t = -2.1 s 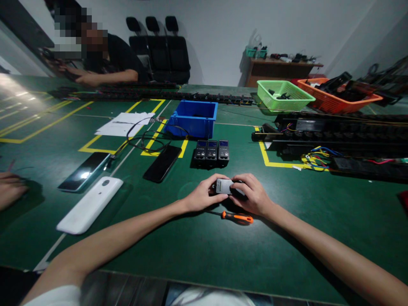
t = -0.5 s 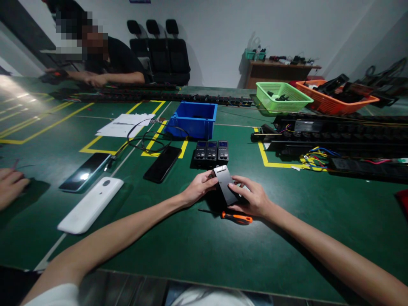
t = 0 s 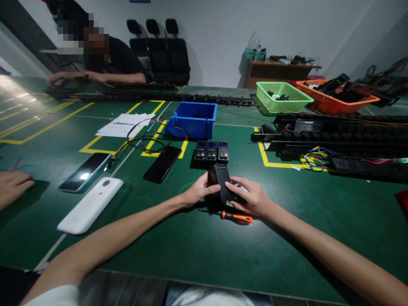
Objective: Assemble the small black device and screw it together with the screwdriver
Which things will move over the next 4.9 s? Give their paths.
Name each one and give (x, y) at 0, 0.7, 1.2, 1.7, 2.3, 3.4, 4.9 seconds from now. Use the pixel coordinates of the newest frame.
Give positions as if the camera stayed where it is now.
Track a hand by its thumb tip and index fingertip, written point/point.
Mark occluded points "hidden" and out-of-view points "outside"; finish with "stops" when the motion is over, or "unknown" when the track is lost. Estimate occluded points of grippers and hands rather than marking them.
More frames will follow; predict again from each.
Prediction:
small black device: (221, 184) (215, 180) (214, 180) (209, 178) (209, 176) stops
orange and black screwdriver: (230, 216) (230, 216) (258, 198) (254, 192) (248, 182) (247, 187) (245, 188)
left hand: (221, 186)/(223, 173) (219, 182)/(218, 162) (218, 183)/(216, 162) (214, 177)/(216, 176) (213, 173)/(215, 172) (218, 178)/(210, 170) (216, 178)/(209, 170)
right hand: (231, 201)/(225, 185) (235, 218)/(227, 199) (264, 205)/(262, 200) (261, 197)/(261, 192) (255, 186)/(254, 181) (253, 189)/(253, 186) (254, 191)/(251, 186)

